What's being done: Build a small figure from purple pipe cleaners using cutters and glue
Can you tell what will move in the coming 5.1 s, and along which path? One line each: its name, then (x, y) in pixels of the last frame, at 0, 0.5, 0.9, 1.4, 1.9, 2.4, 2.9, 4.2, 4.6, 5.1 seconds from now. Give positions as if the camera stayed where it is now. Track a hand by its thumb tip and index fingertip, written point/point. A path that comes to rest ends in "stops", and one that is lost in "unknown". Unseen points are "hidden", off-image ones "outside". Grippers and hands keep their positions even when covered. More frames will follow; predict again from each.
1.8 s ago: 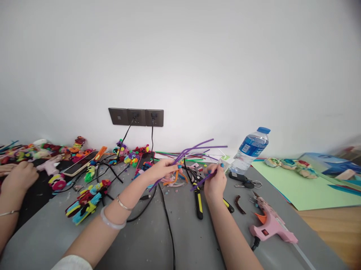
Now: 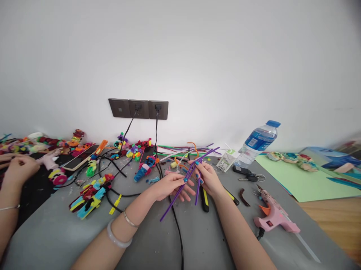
long purple pipe cleaner: (187, 178) (184, 162) (192, 169) (190, 173) (188, 175) (186, 169) (167, 152) (165, 159) (189, 179) (189, 159)
long purple pipe cleaner: (188, 174) (197, 182) (195, 177) (195, 178) (192, 178) (195, 175) (204, 184) (181, 163) stops
short purple pipe cleaner: (198, 187) (198, 190) (197, 185) (198, 181) (199, 186) (203, 187) (209, 190) (185, 201) stops
left hand: (191, 179)/(192, 186) (186, 171)/(189, 177) (194, 184)/(189, 193) (195, 187)/(193, 195) (193, 182)/(191, 192) (187, 177)/(186, 184) (172, 160)/(170, 159) (170, 158)/(173, 155) (193, 183)/(198, 190) (180, 164)/(183, 173)
right hand: (195, 161)/(189, 164) (193, 162)/(192, 172) (200, 158)/(198, 161) (202, 158)/(198, 159) (197, 159)/(193, 163) (203, 157)/(199, 163) (207, 155)/(203, 162) (192, 165)/(184, 166) (199, 167)/(190, 168) (201, 163)/(195, 160)

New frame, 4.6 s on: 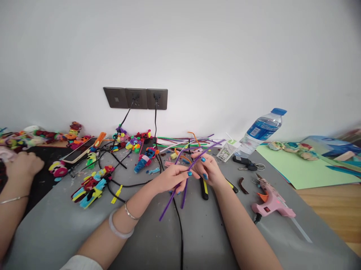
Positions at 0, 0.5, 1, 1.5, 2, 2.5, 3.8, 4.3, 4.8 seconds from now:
long purple pipe cleaner: (188, 170) (189, 150) (187, 152) (185, 152) (186, 162) (186, 164) (187, 158) (188, 160) (193, 173)
left hand: (193, 173)/(198, 180) (180, 155)/(183, 163) (184, 162)/(182, 173) (178, 154)/(174, 158) (187, 163)/(182, 167) (190, 166)/(183, 168) (189, 172)/(189, 174) (190, 175)/(190, 178) (188, 192)/(188, 197)
right hand: (199, 157)/(190, 158) (202, 153)/(195, 150) (189, 161)/(187, 160) (191, 162)/(191, 163) (189, 163)/(185, 159) (189, 166)/(182, 162) (188, 160)/(188, 161) (188, 161)/(187, 161) (195, 166)/(196, 168)

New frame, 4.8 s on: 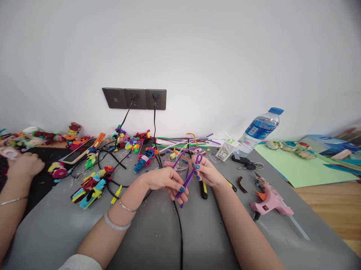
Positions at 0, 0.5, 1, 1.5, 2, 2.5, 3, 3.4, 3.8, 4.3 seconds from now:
long purple pipe cleaner: (192, 173) (182, 175) (179, 181) (178, 182) (179, 182) (177, 181) (177, 183) (177, 183) (179, 185) (181, 187)
yellow and black cutters: (209, 178) (209, 178) (209, 178) (209, 179) (233, 204) (208, 212) (194, 211) (201, 209) (198, 206) (199, 205)
left hand: (187, 191)/(187, 196) (173, 189)/(172, 193) (174, 194)/(171, 196) (172, 194)/(170, 197) (173, 194)/(170, 196) (174, 194)/(166, 192) (174, 195)/(166, 193) (174, 195)/(166, 193) (174, 197)/(168, 196) (173, 198)/(170, 199)
right hand: (194, 165)/(195, 168) (196, 157)/(200, 160) (204, 177)/(209, 163) (212, 182)/(220, 165) (245, 208)/(238, 193) (237, 204)/(200, 193) (215, 211)/(190, 201) (223, 212)/(196, 201) (217, 206)/(194, 195) (215, 207)/(194, 195)

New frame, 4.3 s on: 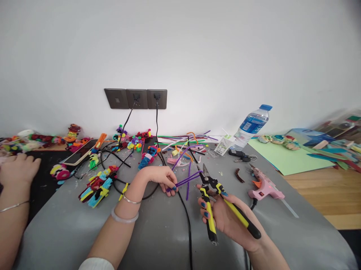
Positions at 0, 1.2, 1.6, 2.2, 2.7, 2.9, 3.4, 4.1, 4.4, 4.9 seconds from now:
long purple pipe cleaner: (187, 180) (192, 170) (193, 184) stops
long purple pipe cleaner: (182, 154) (182, 154) (182, 154) (182, 153) (188, 151) (197, 155) (196, 156) (188, 161) (193, 157) (189, 153)
yellow and black cutters: (212, 188) (243, 191) (240, 190) (219, 178) stops
left hand: (180, 191)/(176, 193) (191, 182)/(180, 181) (192, 185)/(185, 191) (180, 164)/(178, 164) (183, 163)/(182, 160) (187, 172)/(186, 170) (188, 163)/(183, 162) (192, 165)/(184, 160) (192, 163)/(187, 166) (187, 164)/(188, 167)
right hand: (220, 194)/(200, 186) (246, 192)/(230, 182) (242, 190)/(225, 181) (213, 183)/(220, 167) (214, 172)/(212, 161) (216, 168)/(209, 157) (207, 167)/(203, 179) (189, 160)/(182, 160) (194, 154)/(191, 156) (192, 154)/(190, 156)

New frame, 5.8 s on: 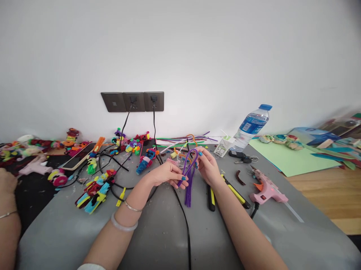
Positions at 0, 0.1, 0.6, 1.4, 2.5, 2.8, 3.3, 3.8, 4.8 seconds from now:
long purple pipe cleaner: (190, 164) (190, 163) (188, 162) (189, 168) (191, 171) (192, 172) (186, 170) (188, 180) (186, 186)
yellow and black cutters: (218, 184) (218, 184) (216, 179) (256, 186) (222, 189) (221, 191) (256, 177) (236, 188) (211, 182)
left hand: (189, 178)/(185, 182) (188, 178)/(184, 182) (187, 177)/(183, 181) (186, 182)/(182, 185) (186, 186)/(181, 188) (184, 185)/(181, 189) (186, 184)/(177, 184) (195, 195)/(182, 193) (174, 156)/(170, 157)
right hand: (198, 151)/(196, 152) (206, 150)/(204, 150) (207, 195)/(217, 179) (276, 191)/(232, 181) (237, 197)/(216, 197) (230, 206)/(211, 198) (256, 182)/(240, 177) (238, 187)/(224, 189) (217, 190)/(217, 179)

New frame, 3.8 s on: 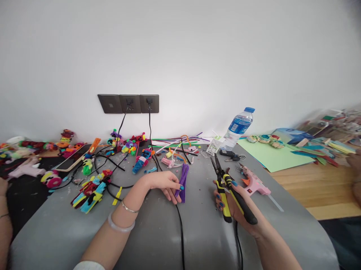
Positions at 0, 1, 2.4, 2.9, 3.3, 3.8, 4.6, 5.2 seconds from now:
long purple pipe cleaner: (183, 184) (183, 184) (179, 172) (179, 175) (179, 176) (183, 183) stops
long purple pipe cleaner: (182, 178) (180, 184) (178, 172) (178, 175) (178, 176) (181, 183) stops
yellow and black cutters: (224, 182) (203, 179) (203, 173) stops
left hand: (188, 191)/(176, 190) (169, 155)/(165, 156) (187, 167)/(184, 166) (188, 168)/(186, 170) (189, 171)/(188, 171) (184, 172)/(185, 168) (173, 141)/(175, 142) (175, 140)/(177, 141)
right hand: (226, 182)/(215, 185) (208, 186)/(209, 177) (198, 190)/(191, 180) (197, 198)/(195, 195) (196, 188)/(193, 184) (200, 189)/(196, 186) (202, 190)/(196, 191) (203, 189)/(197, 191)

